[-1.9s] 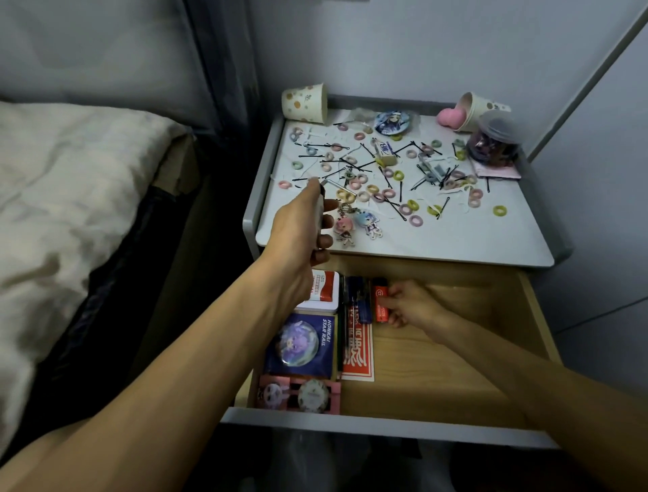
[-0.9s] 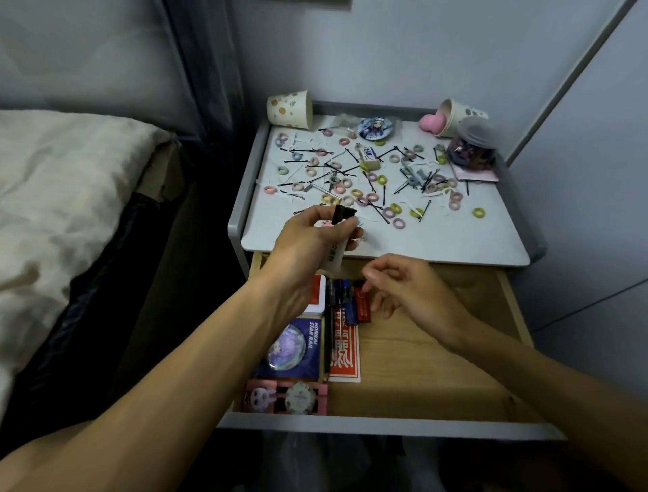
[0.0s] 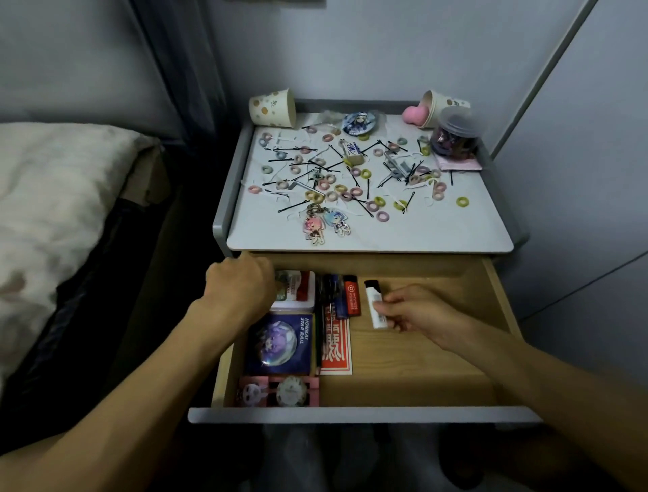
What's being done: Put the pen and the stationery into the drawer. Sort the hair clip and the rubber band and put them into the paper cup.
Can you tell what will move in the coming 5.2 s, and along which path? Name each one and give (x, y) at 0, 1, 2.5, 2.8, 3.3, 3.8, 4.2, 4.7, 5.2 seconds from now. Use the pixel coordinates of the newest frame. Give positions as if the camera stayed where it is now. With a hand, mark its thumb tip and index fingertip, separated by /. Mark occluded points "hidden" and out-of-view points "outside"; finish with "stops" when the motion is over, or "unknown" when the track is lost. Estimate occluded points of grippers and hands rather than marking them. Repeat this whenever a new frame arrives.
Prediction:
white lighter: (376, 304) (363, 295) stops
silver L-shaped hex key: (308, 188) (308, 188) hidden (309, 169) (306, 185) (307, 187) (312, 188) (335, 190) (361, 198)
silver L-shaped hex key: (396, 167) (396, 167) hidden (394, 141) (391, 181) (353, 166) (362, 181) (374, 165) (370, 194)
left hand: (274, 274)/(256, 267) (278, 280)/(269, 275) (295, 162)/(300, 161) (308, 170)/(310, 166) (278, 171)/(286, 166) (289, 177)/(294, 171) (292, 171)/(297, 171) (324, 175)/(334, 176) (350, 186)/(363, 190)
right hand: (373, 309)/(373, 313) (362, 296)/(371, 292) (398, 156)/(402, 154) (404, 142)/(403, 144) (374, 160)/(373, 168) (341, 167)/(345, 169) (351, 173)/(353, 178) (371, 172)/(373, 177) (367, 203)/(364, 207)

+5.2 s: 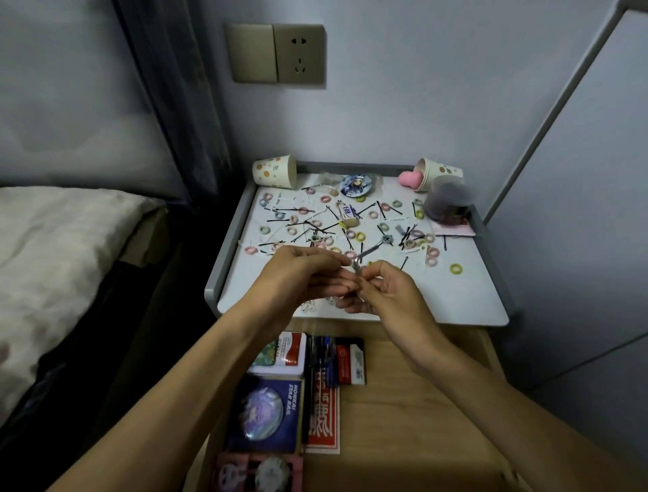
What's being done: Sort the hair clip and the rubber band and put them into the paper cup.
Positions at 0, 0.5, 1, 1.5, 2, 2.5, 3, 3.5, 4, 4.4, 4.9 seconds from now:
silver L-shaped hex key: (349, 273) (347, 290) (347, 286) (346, 291) (345, 290) (337, 286) (303, 273) (281, 265) (315, 301) (335, 360) (330, 380)
silver L-shaped hex key: (357, 270) (363, 279) (350, 283) (349, 293) (348, 292) (339, 288) (305, 275) (283, 266) (317, 304) (338, 363) (334, 381)
eraser in a white and blue sleeve: (348, 214) (348, 214) (348, 214) (348, 214) (348, 214) (348, 214) (348, 214) (343, 209) (360, 278) (384, 370) (368, 391)
left hand: (337, 264)/(350, 266) (334, 270)/(338, 280) (341, 289)/(353, 290) (343, 285)/(352, 289) (334, 282)/(336, 286) (328, 277)/(331, 280) (288, 254)/(286, 263) (270, 244)/(271, 248) (301, 282)/(299, 288) (326, 341)/(323, 345) (327, 362)/(320, 365)
right hand: (355, 278)/(351, 283) (363, 280)/(359, 284) (355, 288)/(353, 282) (360, 293)/(353, 280) (365, 292)/(361, 290) (355, 293)/(349, 291) (336, 232)/(339, 233) (344, 208)/(352, 208) (347, 282)/(347, 283) (350, 369)/(347, 376) (340, 394)/(347, 413)

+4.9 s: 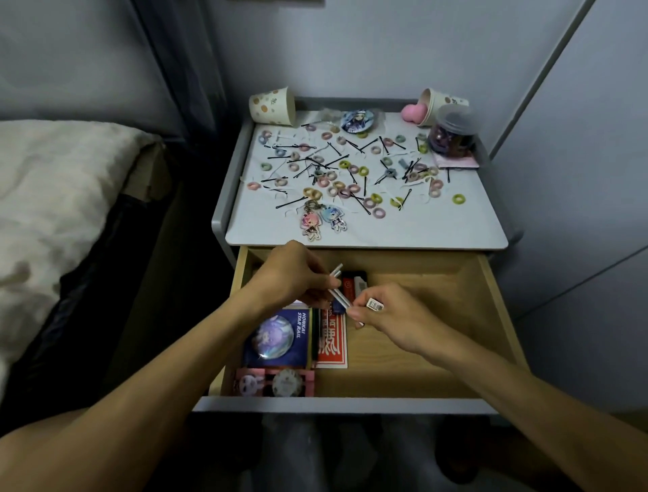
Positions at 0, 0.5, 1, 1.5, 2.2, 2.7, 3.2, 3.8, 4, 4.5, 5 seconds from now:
silver L-shaped hex key: (339, 296) (380, 291) (371, 295) (369, 297) (369, 293) (369, 293) (369, 293) hidden hidden hidden hidden
silver L-shaped hex key: (342, 297) (383, 291) (374, 292) (371, 296) (370, 292) (370, 292) (370, 292) hidden hidden hidden hidden
eraser in a white and blue sleeve: (375, 305) (398, 300) (387, 291) (386, 283) (390, 289) (394, 290) (377, 286) stops
left hand: (335, 281)/(328, 285) (283, 278)/(263, 256) (289, 276)/(263, 253) (281, 274)/(262, 255) (280, 274)/(264, 259) (280, 276)/(268, 268) (281, 275)/(267, 267) (324, 248)/(311, 248) (348, 223)/(341, 225) (377, 159)/(377, 162) (396, 143)/(395, 144)
right hand: (349, 309)/(355, 325) (380, 302)/(383, 315) (371, 295)/(383, 308) (374, 287)/(370, 283) (384, 295)/(388, 281) (390, 298)/(398, 295) (372, 293)/(378, 290) (384, 277)/(376, 275) (403, 246)/(395, 244) (445, 143)/(477, 117) (427, 133)/(473, 91)

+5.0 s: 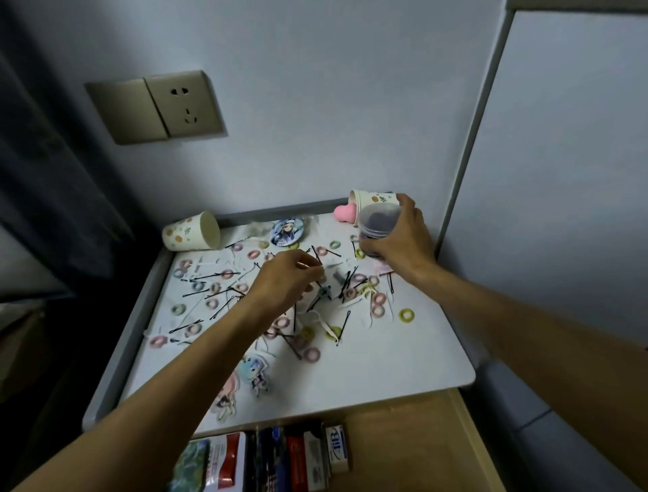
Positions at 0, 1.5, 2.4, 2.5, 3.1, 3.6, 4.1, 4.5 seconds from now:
clear lidded plastic jar: (380, 229) (284, 317) outside outside outside outside stops
round blue anime badge: (287, 231) (206, 276) (85, 456) (88, 464) (109, 488) outside outside outside
left hand: (318, 265)/(319, 264) (203, 280)/(226, 283) (53, 471)/(75, 471) (55, 475)/(75, 473) outside outside (85, 477)/outside (80, 473)/(98, 489)
right hand: (355, 243)/(394, 193) (254, 373)/(286, 274) outside outside outside outside/(107, 457) outside outside

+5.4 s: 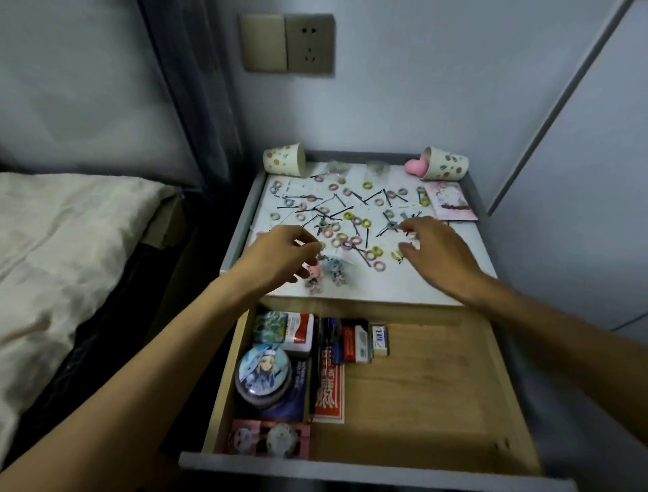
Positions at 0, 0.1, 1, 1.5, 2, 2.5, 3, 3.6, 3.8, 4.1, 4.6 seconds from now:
pink makeup sponge: (416, 166) (416, 166) (416, 166) (421, 164) (414, 197) (385, 283) (422, 256) (446, 250) (449, 250) (451, 252) (439, 285)
pink tissue packet: (450, 201) (450, 201) (443, 196) (452, 194) (438, 235) (397, 318) (427, 285) (450, 278) (453, 279) (455, 283) (444, 317)
pink and blue anime charm keychain: (325, 272) (325, 272) (325, 272) (325, 272) (325, 272) (330, 268) (334, 265) (341, 271) (348, 273) (342, 271) (351, 270)
left hand: (323, 238)/(325, 243) (348, 221)/(348, 225) (407, 168)/(406, 152) (416, 171)/(415, 155) (412, 221)/(419, 195) (376, 297)/(380, 269) (331, 261)/(309, 260) (350, 260)/(331, 259) (358, 263)/(338, 259) (351, 267)/(332, 258) (368, 263)/(360, 267)
right hand: (405, 237)/(405, 220) (430, 214)/(433, 202) (441, 202)/(457, 175) (453, 192)/(455, 180) (430, 231)/(431, 198) (384, 283)/(376, 290) (421, 254)/(413, 258) (443, 248)/(433, 250) (446, 247)/(435, 250) (447, 250)/(436, 253) (433, 294)/(425, 293)

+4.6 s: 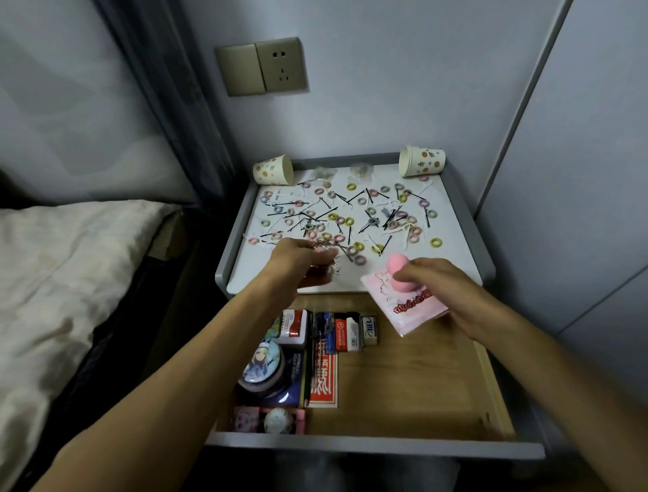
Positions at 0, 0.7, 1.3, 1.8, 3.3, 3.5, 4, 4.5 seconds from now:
pink makeup sponge: (402, 272) (417, 327) (405, 351) hidden hidden hidden (432, 322) (432, 322)
pink tissue packet: (405, 300) (404, 344) (402, 333) (409, 340) (405, 339) (395, 343) stops
pink and blue anime charm keychain: (322, 266) (350, 325) (354, 325) (354, 326) (349, 330) (354, 330) (354, 337) (345, 365)
left hand: (336, 258)/(332, 262) (362, 325)/(358, 322) (367, 325)/(364, 320) (366, 324)/(364, 319) (358, 326)/(355, 318) (353, 318)/(356, 319) (352, 319)/(357, 323) (348, 339)/(346, 333)
right hand: (397, 281)/(392, 281) (408, 335)/(419, 326) (399, 367)/(399, 327) (425, 349)/(426, 319) (404, 329)/(406, 310) (375, 315)/(371, 316) (350, 339)/(353, 336) (343, 369)/(350, 365)

